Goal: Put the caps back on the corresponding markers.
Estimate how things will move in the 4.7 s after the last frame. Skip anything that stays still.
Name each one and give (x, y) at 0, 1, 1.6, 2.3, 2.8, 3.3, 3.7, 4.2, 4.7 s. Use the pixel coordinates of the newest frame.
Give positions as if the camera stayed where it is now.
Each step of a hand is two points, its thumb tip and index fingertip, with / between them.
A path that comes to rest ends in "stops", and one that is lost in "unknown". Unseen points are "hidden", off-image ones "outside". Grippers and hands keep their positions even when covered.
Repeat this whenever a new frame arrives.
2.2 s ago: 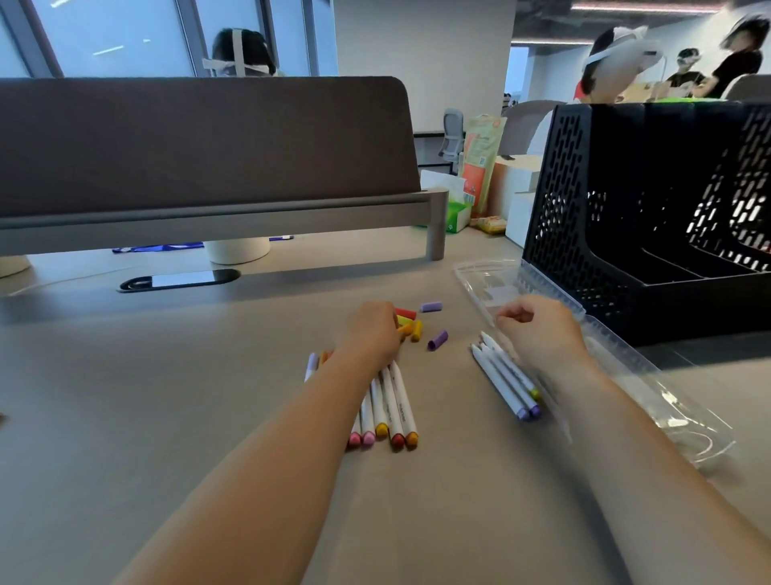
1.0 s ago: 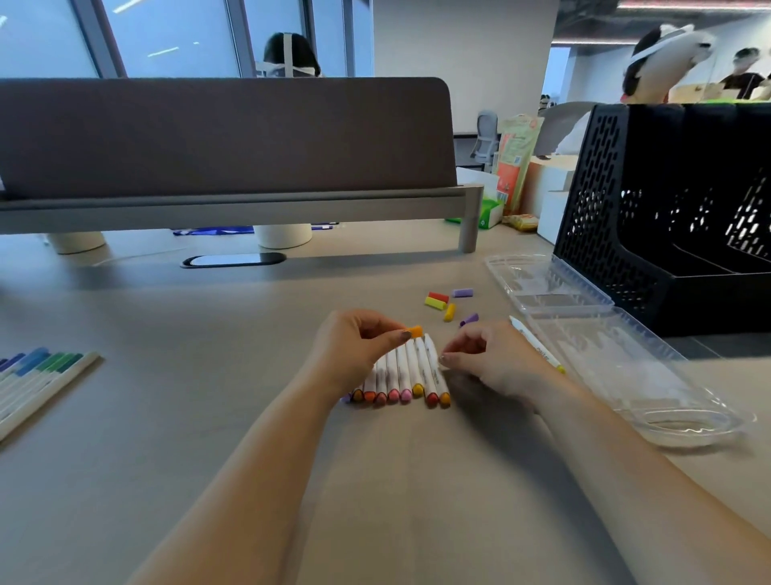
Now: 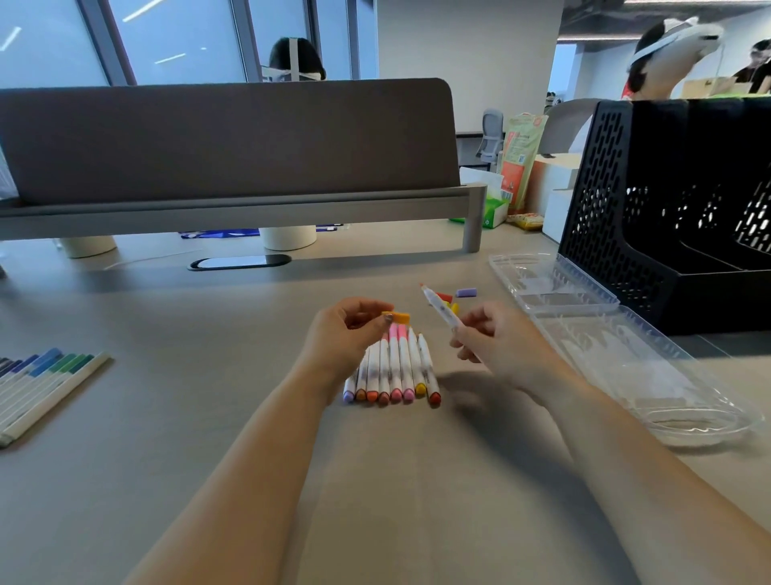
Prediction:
orange marker cap: (399, 317) (399, 311) (339, 284) (372, 329) stops
white marker with orange end: (448, 316) (434, 324) (368, 323) (365, 366) stops
golden yellow marker cap: (454, 309) (454, 309) (454, 309) (454, 309) (454, 309) (454, 309) (451, 303) (447, 294) (403, 291)
white marker with lemon yellow end: (542, 346) (542, 346) (542, 346) (542, 346) (542, 346) (542, 346) (542, 346) (507, 308) (468, 296)
left hand: (387, 318)/(393, 306) (381, 306)/(389, 303) (348, 292)/(338, 274) (374, 328)/(363, 322) (356, 321)/(361, 321) (453, 301)/(452, 295) (457, 308)/(458, 312) (442, 297)/(443, 290) (389, 302)/(395, 290)
right hand: (452, 324)/(454, 326) (444, 326)/(441, 324) (406, 310)/(409, 300) (438, 303)/(434, 310) (490, 287)/(484, 288) (533, 300)/(524, 298) (549, 331)/(540, 334) (504, 308)/(512, 325) (475, 301)/(469, 302)

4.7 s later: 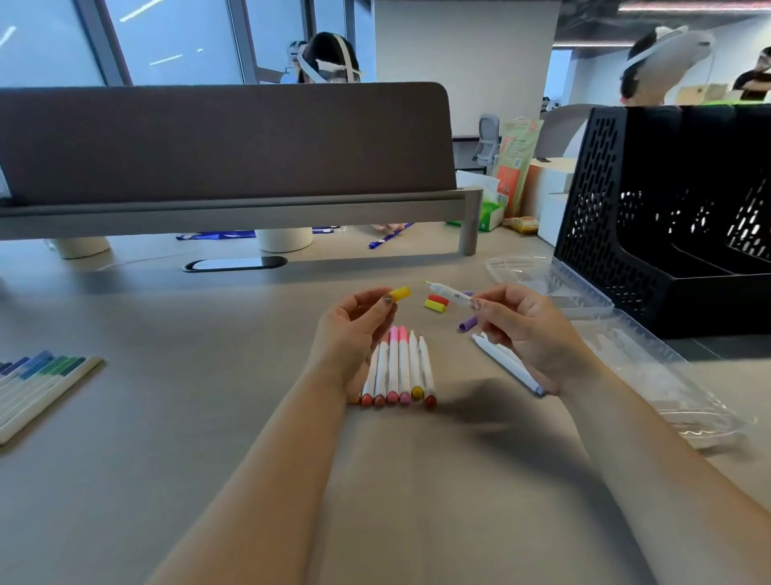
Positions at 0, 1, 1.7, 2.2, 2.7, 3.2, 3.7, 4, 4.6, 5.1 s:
golden yellow marker cap: (399, 293) (409, 298) (413, 309) (402, 330) (380, 324) (376, 332) (370, 334) stops
white marker with lemon yellow end: (464, 299) (442, 319) (434, 349) (407, 364) (382, 357) (364, 368) stops
lemon yellow marker cap: (434, 306) (434, 306) (434, 306) (434, 306) (434, 306) (434, 306) (434, 306) (434, 306) (425, 297) (382, 288)
left hand: (385, 304)/(391, 293) (388, 296)/(398, 281) (341, 304)/(345, 292) (332, 301)/(336, 292) (331, 312)/(337, 302) (320, 308)/(325, 300) (357, 303)/(362, 295) (417, 302)/(430, 288) (427, 295)/(422, 291) (382, 290)/(378, 280)
right hand: (471, 304)/(465, 305) (443, 319)/(439, 322) (422, 332)/(432, 349) (399, 343)/(416, 363) (375, 334)/(394, 357) (364, 343)/(373, 346) (468, 305)/(472, 324) (504, 319)/(505, 324) (491, 322)/(487, 329) (410, 351)/(419, 348)

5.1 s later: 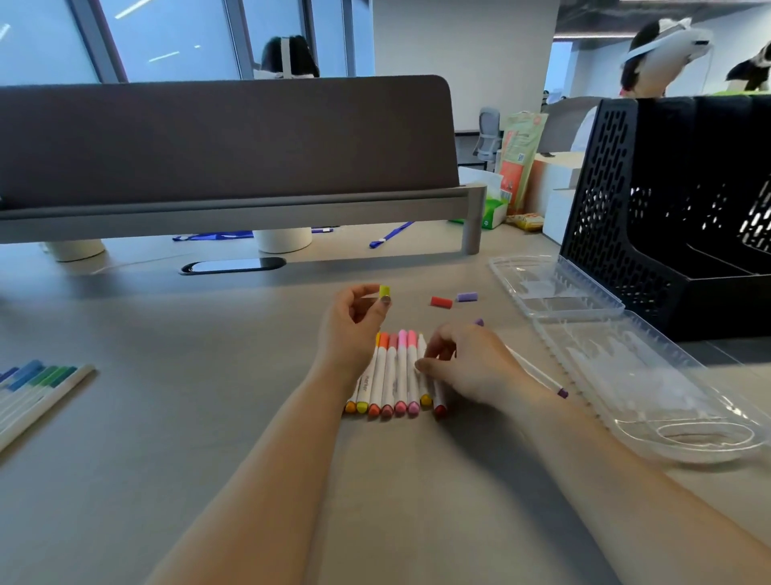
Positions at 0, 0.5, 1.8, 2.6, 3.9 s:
lemon yellow marker cap: (384, 292) (388, 284) (393, 291) (379, 299) (371, 339)
white marker with golden yellow end: (424, 370) (423, 360) (449, 302) (418, 320) (368, 371)
left hand: (384, 295)/(380, 284) (393, 287)/(393, 272) (377, 295)/(386, 280) (361, 298)/(372, 281) (338, 337)/(354, 332)
right hand: (414, 358)/(423, 354) (412, 351)/(435, 359) (460, 302)/(458, 300) (417, 316)/(416, 322) (403, 332)/(413, 351)

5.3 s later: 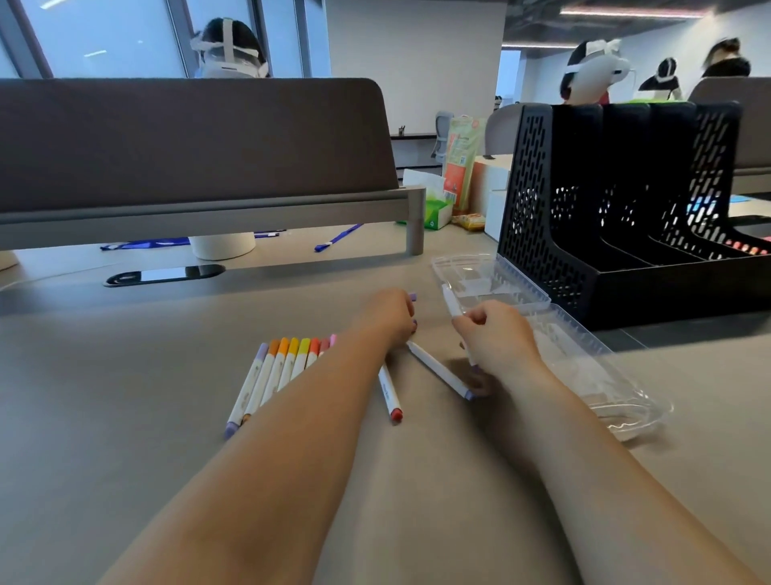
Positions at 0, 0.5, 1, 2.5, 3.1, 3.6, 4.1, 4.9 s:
dark purple marker cap: hidden (376, 311) (330, 315) (346, 337) (340, 326) (256, 304) (252, 350) (251, 352)
white marker with dark purple end: (458, 320) (442, 313) (381, 325) (369, 368) (353, 365) (275, 350) (241, 389) (243, 382)
white marker with lavender end: (440, 370) (440, 370) (440, 370) (440, 370) (440, 370) (440, 370) (442, 344) (445, 307)
left hand: (413, 322)/(411, 308) (376, 305)/(391, 301) (322, 304)/(338, 312) (258, 307)/(271, 299) (258, 319)/(268, 322) (262, 317)/(272, 333) (242, 346)/(238, 371) (387, 287)/(391, 273)
right hand: (456, 313)/(457, 327) (435, 303)/(432, 301) (388, 326)/(383, 329) (357, 337)/(373, 361) (342, 336)/(357, 359) (296, 333)/(318, 345) (389, 318)/(390, 335) (444, 309)/(452, 319)

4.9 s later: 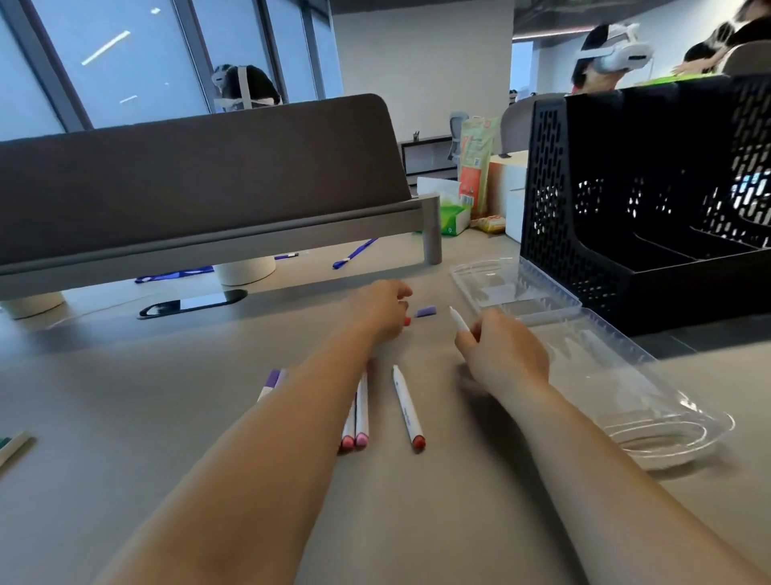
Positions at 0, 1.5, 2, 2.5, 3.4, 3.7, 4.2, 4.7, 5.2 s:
lavender marker cap: (425, 311) (292, 351) (313, 360) (215, 335) (270, 370) (269, 372) (266, 377) hidden hidden
white marker with lavender end: (463, 324) (336, 364) (335, 368) (252, 365) hidden hidden (247, 412) hidden hidden
red marker cap: (407, 321) (407, 321) (407, 321) (407, 321) (407, 321) (407, 321) (405, 321) (298, 325) (279, 340)
white marker with red end: (407, 408) (407, 408) hidden hidden (400, 412) (421, 327) (432, 310) (377, 317) (322, 360)
left hand: (405, 303)/(408, 288) (274, 355)/(287, 340) (299, 361)/(303, 354) (236, 343)/(229, 341) (245, 369)/(239, 361) (326, 322)/(325, 309) (405, 316)/(400, 312) (300, 333)/(308, 321) (275, 333)/(296, 337)
right hand: (464, 323)/(474, 333) (352, 352)/(338, 348) (344, 365)/(338, 357) (318, 357)/(315, 329) (390, 388)/(412, 401) (424, 316)/(425, 339) (435, 308)/(439, 317) (386, 318)/(382, 315) (338, 365)/(335, 350)

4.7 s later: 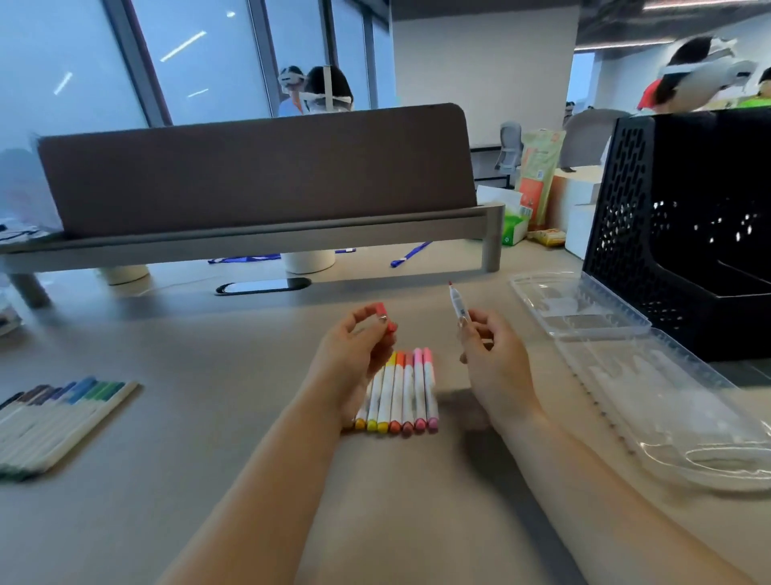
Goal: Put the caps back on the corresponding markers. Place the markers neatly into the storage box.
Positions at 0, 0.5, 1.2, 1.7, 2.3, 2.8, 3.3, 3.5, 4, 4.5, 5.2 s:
red marker cap: (382, 312) (364, 325) (387, 326) (402, 307) (395, 357) (402, 355) stops
white marker with red end: (461, 312) (414, 345) (423, 342) (421, 338) (405, 381) (404, 381) (406, 395) stops
clear plastic storage box: (636, 364) (636, 364) (636, 364) (636, 364) (636, 364) (636, 364) (636, 364) (636, 364) (644, 361) (549, 321) (325, 288)
left hand: (383, 320)/(389, 310) (365, 317)/(381, 323) (371, 324)/(386, 319) (357, 321)/(359, 291) (341, 329)/(336, 312) (337, 330)/(334, 313) (336, 331)/(333, 317) (337, 331)/(334, 317) (401, 347)/(407, 334) (399, 341)/(403, 343) (247, 307)/(248, 308)
right hand: (463, 315)/(459, 312) (419, 353)/(418, 338) (430, 348)/(430, 338) (424, 341)/(424, 341) (404, 359)/(415, 384) (396, 364)/(415, 364) (409, 354)/(419, 368) (424, 350)/(437, 374) (583, 372)/(595, 355) (540, 336)/(526, 321) (353, 304)/(346, 302)

